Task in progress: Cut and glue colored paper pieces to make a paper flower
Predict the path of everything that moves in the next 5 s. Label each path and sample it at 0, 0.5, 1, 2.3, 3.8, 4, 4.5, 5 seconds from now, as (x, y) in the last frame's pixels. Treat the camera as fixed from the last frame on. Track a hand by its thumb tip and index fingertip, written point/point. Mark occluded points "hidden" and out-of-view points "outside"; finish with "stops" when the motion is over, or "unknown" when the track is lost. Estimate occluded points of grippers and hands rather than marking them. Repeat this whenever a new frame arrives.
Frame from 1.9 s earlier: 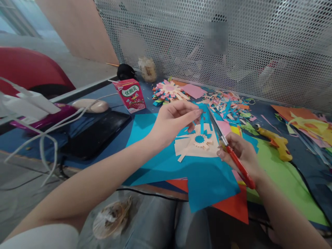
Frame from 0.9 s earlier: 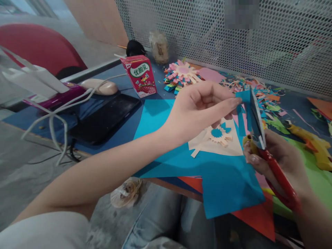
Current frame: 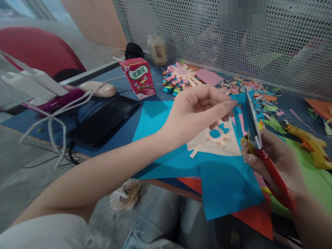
left hand: (248, 100)/(229, 110) (252, 100)/(230, 108) (239, 101)/(231, 104) (245, 98)/(231, 106) (237, 95)/(229, 99) (236, 94)/(229, 98) (239, 99)/(230, 103) (238, 99)/(229, 105)
right hand: (237, 156)/(249, 154) (239, 157)/(249, 154) (238, 157)/(253, 155) stops

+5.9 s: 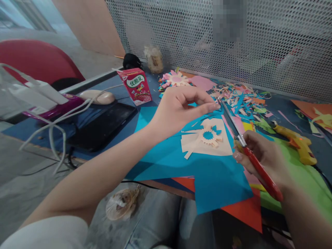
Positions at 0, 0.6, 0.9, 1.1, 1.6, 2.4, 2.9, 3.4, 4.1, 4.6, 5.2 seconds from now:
blue paper petal cutout: (217, 111) (214, 109) (213, 104) (217, 91) (215, 97) (214, 98) (215, 99) (213, 97) (214, 101) stops
left hand: (221, 106)/(214, 109) (220, 102)/(211, 103) (220, 92)/(206, 83) (221, 93)/(207, 100) (227, 104)/(214, 115) (230, 107)/(217, 115) (232, 110)/(216, 119) (223, 96)/(210, 109) (222, 107)/(216, 102) (218, 110)/(220, 95) (219, 102)/(216, 94)
right hand: (228, 152)/(240, 152) (226, 157)/(241, 154) (228, 156)/(241, 154) (230, 153)/(243, 152) (228, 154)/(245, 153) (227, 155)/(241, 154) (228, 153)/(236, 152) (230, 154)/(239, 152) (230, 152)/(236, 150) (228, 151)/(235, 147) (227, 149)/(236, 147)

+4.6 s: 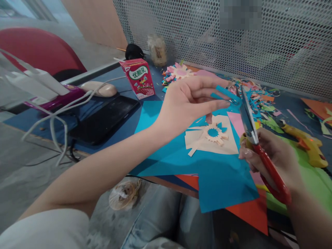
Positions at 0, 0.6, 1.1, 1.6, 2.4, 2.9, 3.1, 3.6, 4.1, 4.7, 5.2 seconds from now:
scissors with red and yellow handles: (255, 143) (254, 143) (255, 144) (255, 144) (249, 145) (248, 143) (252, 142) (275, 138) (282, 138) (272, 132) (271, 129)
blue paper petal cutout: (228, 95) (228, 97) (228, 96) (225, 94) (215, 94) (213, 95) (214, 94) (239, 116) (245, 138) (235, 135) (225, 127)
left hand: (229, 105)/(233, 88) (232, 96)/(229, 87) (229, 95)/(225, 86) (230, 96)/(227, 85) (221, 99)/(222, 88) (221, 100)/(221, 88) (220, 99)/(221, 87) (235, 112)/(242, 100) (247, 138)/(245, 127) (241, 130)/(233, 127) (229, 122)/(223, 122)
right hand: (236, 150)/(243, 147) (235, 148)/(244, 147) (237, 150)/(244, 147) (234, 155)/(247, 151) (232, 156)/(247, 152) (231, 153)/(247, 152) (235, 149)/(246, 149) (245, 146)/(259, 139) (244, 146)/(265, 139) (240, 136)/(258, 135) (244, 127)/(260, 129)

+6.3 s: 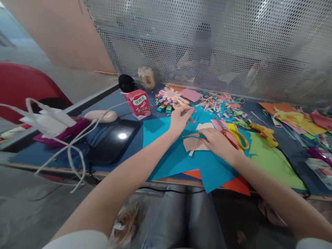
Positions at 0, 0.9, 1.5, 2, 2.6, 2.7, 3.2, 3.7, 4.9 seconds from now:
blue paper petal cutout: (196, 112) (198, 114) (213, 129) (214, 129) (212, 130) (212, 129) (212, 129) (209, 126) (203, 126)
blue paper petal cutout: (192, 136) hidden hidden hidden hidden hidden hidden (203, 134) (200, 145)
left hand: (193, 109)/(194, 109) (199, 114)/(199, 114) (133, 134)/(113, 125) (133, 134)/(108, 126) (133, 134)/(107, 124) (134, 134)/(105, 123) (207, 132)/(202, 123) (207, 124)/(205, 119) (204, 121)/(201, 116)
right hand: (201, 138)/(197, 136) (199, 115)/(201, 114) (210, 124)/(214, 123) (213, 124)/(216, 122) (210, 125)/(213, 123) (209, 126)/(213, 124) (209, 127)/(212, 124) (208, 133)/(211, 117) (205, 138)/(204, 123)

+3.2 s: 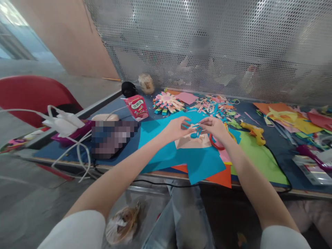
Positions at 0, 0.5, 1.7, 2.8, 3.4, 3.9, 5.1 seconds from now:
blue paper petal cutout: (198, 128) (196, 126) (191, 126) (202, 125) (203, 129) (202, 134) (200, 136)
blue paper petal cutout: hidden (192, 134) (189, 143) stops
peach paper flower ring: (194, 136) hidden hidden (193, 135) (193, 134) (190, 125) (194, 127)
left hand: (194, 131)/(191, 123) (195, 124)/(195, 120) (192, 122)/(191, 117) (195, 131)/(195, 122) (194, 129)/(196, 122) (190, 122)/(190, 114) (194, 126)/(194, 116)
right hand: (196, 127)/(200, 124) (196, 132)/(200, 118) (193, 137)/(193, 123) (205, 122)/(205, 121) (204, 126)/(204, 126) (204, 132)/(201, 130) (198, 127)/(200, 126)

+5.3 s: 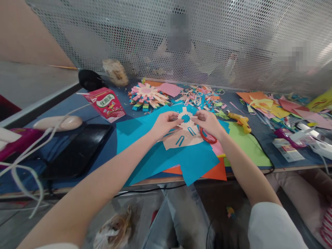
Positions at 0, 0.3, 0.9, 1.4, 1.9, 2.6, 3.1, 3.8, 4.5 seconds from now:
yellow hot glue gun: (241, 121) (237, 118) (246, 102) (217, 112) (215, 112) (216, 112) (216, 112) (216, 112) (222, 109)
left hand: (185, 121)/(180, 116) (183, 118)/(178, 115) (181, 121)/(181, 121) (184, 123)/(182, 126) (184, 123)/(180, 127) (183, 123)/(180, 126) (182, 123)/(180, 125) (184, 123)/(181, 127) (181, 119)/(177, 124)
right hand: (192, 118)/(194, 117) (233, 116)/(248, 116) (239, 110)/(248, 107) (214, 122)/(224, 118) (213, 121)/(222, 119) (215, 121)/(223, 118) (216, 121)/(222, 119) (214, 122)/(222, 120) (220, 119)/(228, 116)

